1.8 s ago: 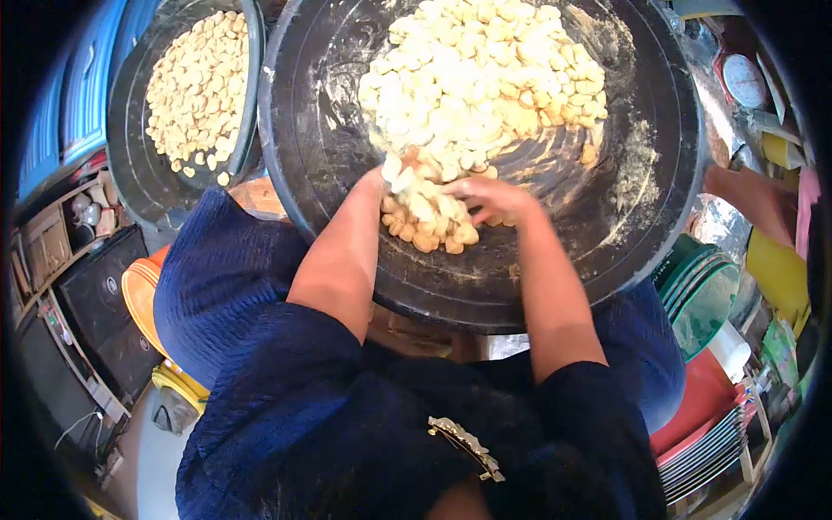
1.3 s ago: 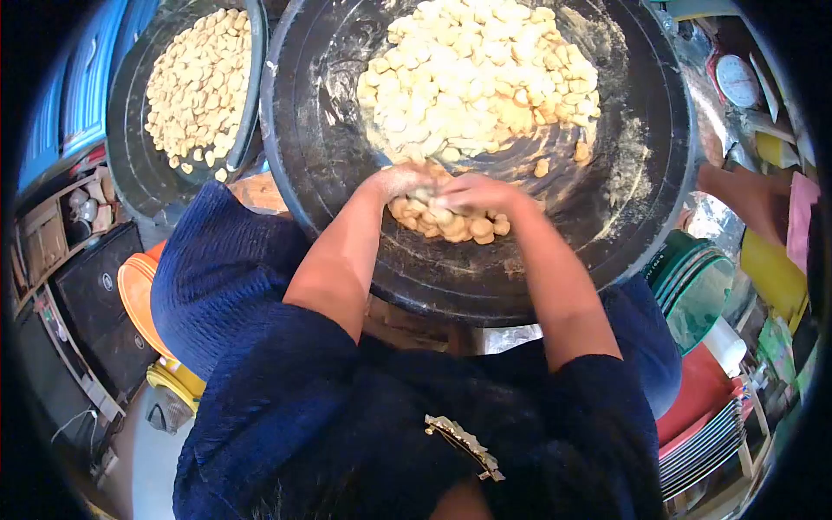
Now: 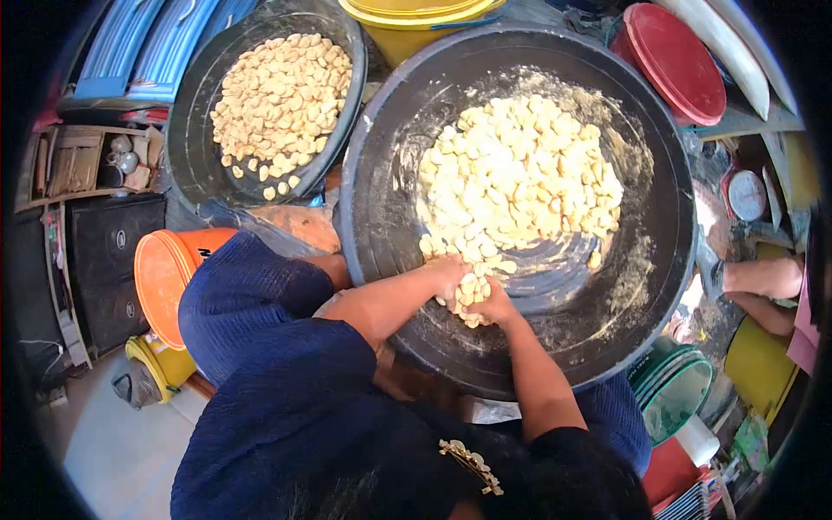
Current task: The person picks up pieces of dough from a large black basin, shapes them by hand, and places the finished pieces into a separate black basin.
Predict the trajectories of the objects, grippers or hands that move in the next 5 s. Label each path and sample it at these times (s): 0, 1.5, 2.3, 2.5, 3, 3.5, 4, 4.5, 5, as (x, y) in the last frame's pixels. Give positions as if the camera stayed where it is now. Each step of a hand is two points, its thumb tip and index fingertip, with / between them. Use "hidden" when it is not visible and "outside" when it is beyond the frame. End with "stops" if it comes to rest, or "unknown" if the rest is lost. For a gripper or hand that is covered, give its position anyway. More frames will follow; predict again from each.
clump of pale dough pieces: (471, 291) (449, 265) (460, 248) (474, 286) (496, 371) (513, 345) (513, 312) stops
left hand: (448, 308)/(466, 264) (467, 136)/(459, 117) (461, 207)/(471, 222) (474, 242)/(489, 250) (516, 350)/(561, 315) (543, 336)/(560, 303) (540, 307)/(546, 280) (544, 305)/(552, 272) (537, 300)/(546, 273)
right hand: (466, 309)/(484, 272) (456, 254)/(472, 251) (479, 233)/(466, 225) (485, 290)/(480, 259) (592, 394)/(617, 348) (577, 352)/(582, 325) (548, 308)/(573, 263) (565, 322)/(572, 285) (562, 303)/(559, 282)

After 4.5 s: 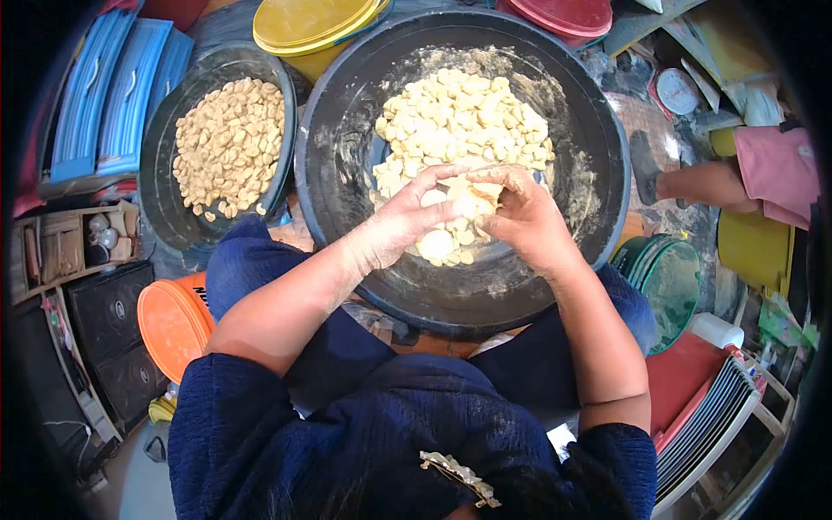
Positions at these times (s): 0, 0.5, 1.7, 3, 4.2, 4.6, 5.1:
clump of pale dough pieces: (447, 218) (445, 218) (431, 236) (424, 244) (427, 207) (447, 190) (474, 196)
left hand: (460, 199)/(464, 179) (455, 199)/(459, 180) (443, 217)/(464, 188) (442, 185)/(460, 177) (428, 186)/(443, 182) (424, 170)/(435, 159) (459, 215)/(463, 193)
right hand: (486, 208)/(476, 177) (476, 195)/(470, 182) (517, 162)/(511, 166) (463, 224)/(458, 181) (501, 162)/(508, 141) (473, 208)/(471, 184) (464, 201)/(470, 180)

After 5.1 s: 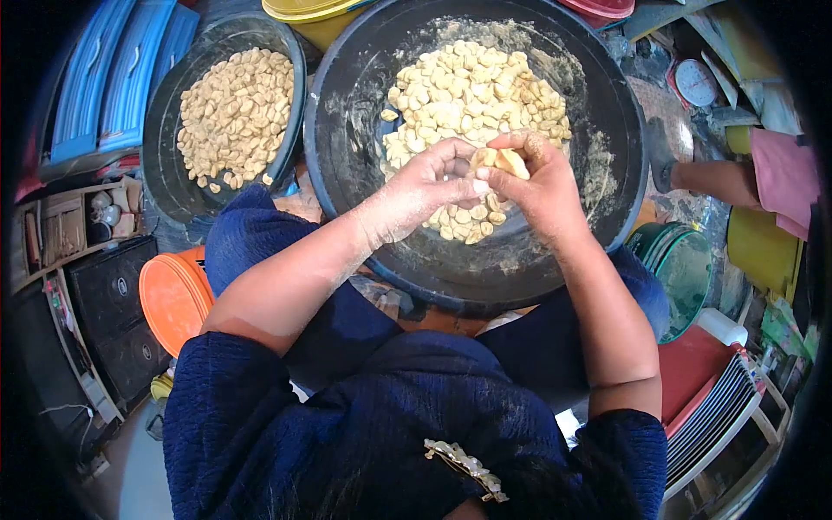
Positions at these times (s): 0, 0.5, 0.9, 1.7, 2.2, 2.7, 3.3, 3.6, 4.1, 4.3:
small lump of pale dough: hidden hidden hidden (411, 145) (390, 164) (397, 180) (403, 158) (419, 161) (400, 131) hidden
left hand: (481, 183)/(485, 160) (406, 198)/(397, 172) (387, 195)/(378, 177) (414, 102)/(420, 105) (400, 181)/(386, 153) (399, 190)/(394, 166) (408, 123)/(421, 115) (419, 145)/(434, 119) (389, 130)/(396, 132) (383, 191)/(386, 180)
right hand: (486, 168)/(492, 147) (496, 185)/(497, 168) (433, 197)/(442, 180) (416, 149)/(413, 129) (413, 138)/(417, 125) (477, 148)/(477, 139) (450, 162)/(457, 111) (411, 180)/(416, 123) (502, 125)/(494, 121) (514, 175)/(523, 182)

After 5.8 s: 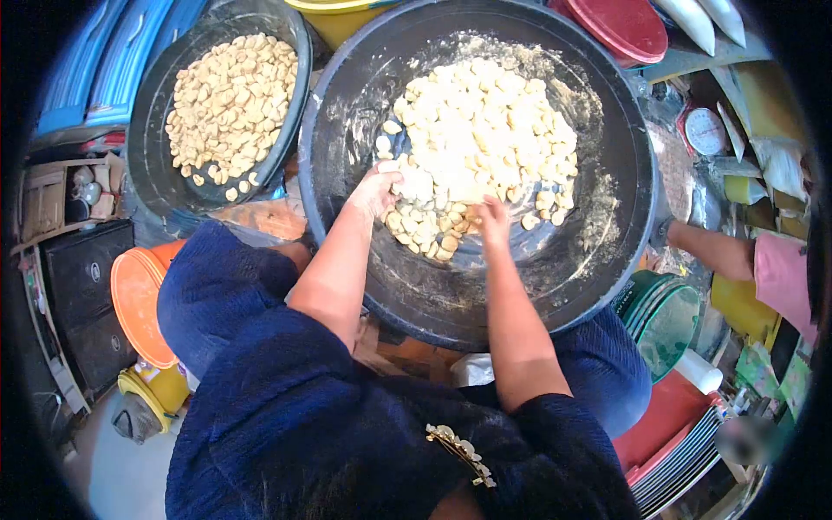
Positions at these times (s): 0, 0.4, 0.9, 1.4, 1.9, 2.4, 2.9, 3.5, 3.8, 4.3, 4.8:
large lump of pale dough: (439, 185) (435, 155) (497, 224) (539, 289) (543, 289) (516, 314) (527, 298) (505, 303) (494, 271) (509, 232) (505, 251)
left hand: (401, 174)/(401, 160) (420, 160)/(417, 130) (403, 179)/(546, 122) (552, 269)/(571, 208) (566, 263)/(573, 226) (542, 291)/(550, 262) (550, 279)/(562, 241) (528, 263)/(536, 239) (513, 230)/(524, 220) (491, 174)/(511, 164) (517, 251)/(527, 189)
right hand: (477, 200)/(483, 193) (448, 171)/(449, 152) (558, 214)/(482, 181) (550, 260)/(559, 224) (629, 226)/(624, 197) (569, 208)/(563, 183) (581, 235)/(579, 221) (562, 270)/(562, 230) (553, 327)/(567, 268) (611, 239)/(624, 202) (661, 252)/(650, 221)

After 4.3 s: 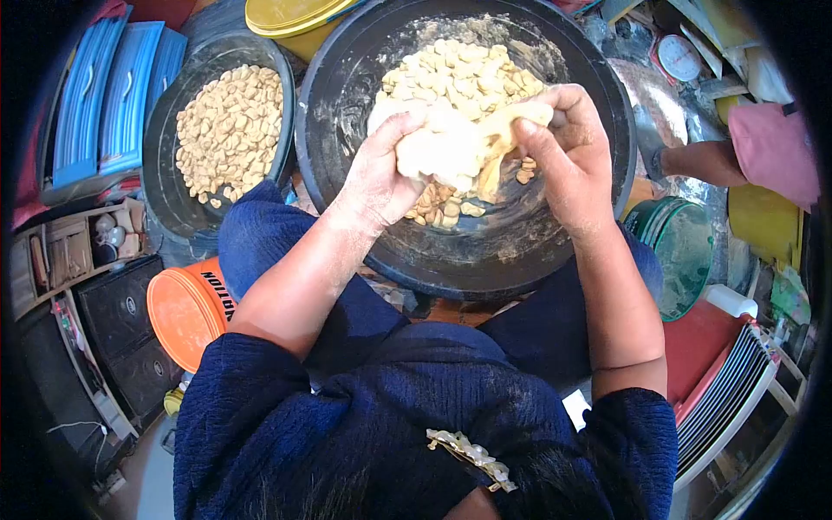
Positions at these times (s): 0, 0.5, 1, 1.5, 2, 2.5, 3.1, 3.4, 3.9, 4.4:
large lump of pale dough: (445, 146) (448, 163) (451, 177) (439, 177) (454, 188) (459, 185) (436, 146) (437, 172) (438, 162) (440, 135)
left hand: (419, 109)/(444, 102) (448, 154)/(458, 115) (455, 185)/(467, 120) (446, 178)/(460, 128) (472, 163)/(482, 146) (468, 141)/(485, 138) (409, 101)/(434, 97) (418, 108)/(464, 116) (413, 112)/(449, 111) (425, 125)/(453, 100)
right hand: (523, 122)/(525, 91) (576, 119)/(563, 102) (499, 176)/(483, 142) (517, 139)/(530, 136) (502, 177)/(499, 87) (481, 181)/(473, 135) (582, 102)/(576, 75) (501, 148)/(498, 106) (467, 198)/(463, 163) (532, 103)/(531, 86)

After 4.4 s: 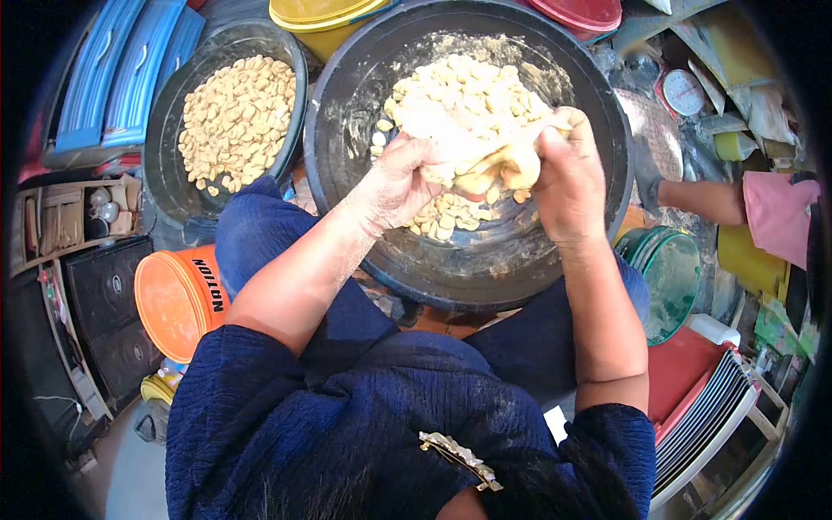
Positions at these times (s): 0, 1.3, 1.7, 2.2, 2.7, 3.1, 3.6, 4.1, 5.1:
large lump of pale dough: (458, 148) (459, 161) (446, 158) (452, 163) (476, 170) (460, 170) (454, 195) (445, 176) hidden
left hand: (447, 137)/(472, 116) (471, 175)/(474, 141) (445, 144)/(465, 126) (452, 161)/(490, 144) (474, 170)/(490, 138) (461, 134)/(483, 130) (453, 142)/(484, 152) (454, 136)/(468, 146) (399, 149)/(386, 137)
right hand: (547, 128)/(548, 112) (565, 124)/(564, 101) (499, 183)/(507, 134) (478, 189)/(475, 144) (497, 160)/(493, 142) (491, 178)/(491, 140) (496, 187)/(496, 163) (495, 187)/(487, 151) (525, 429)/(574, 419)

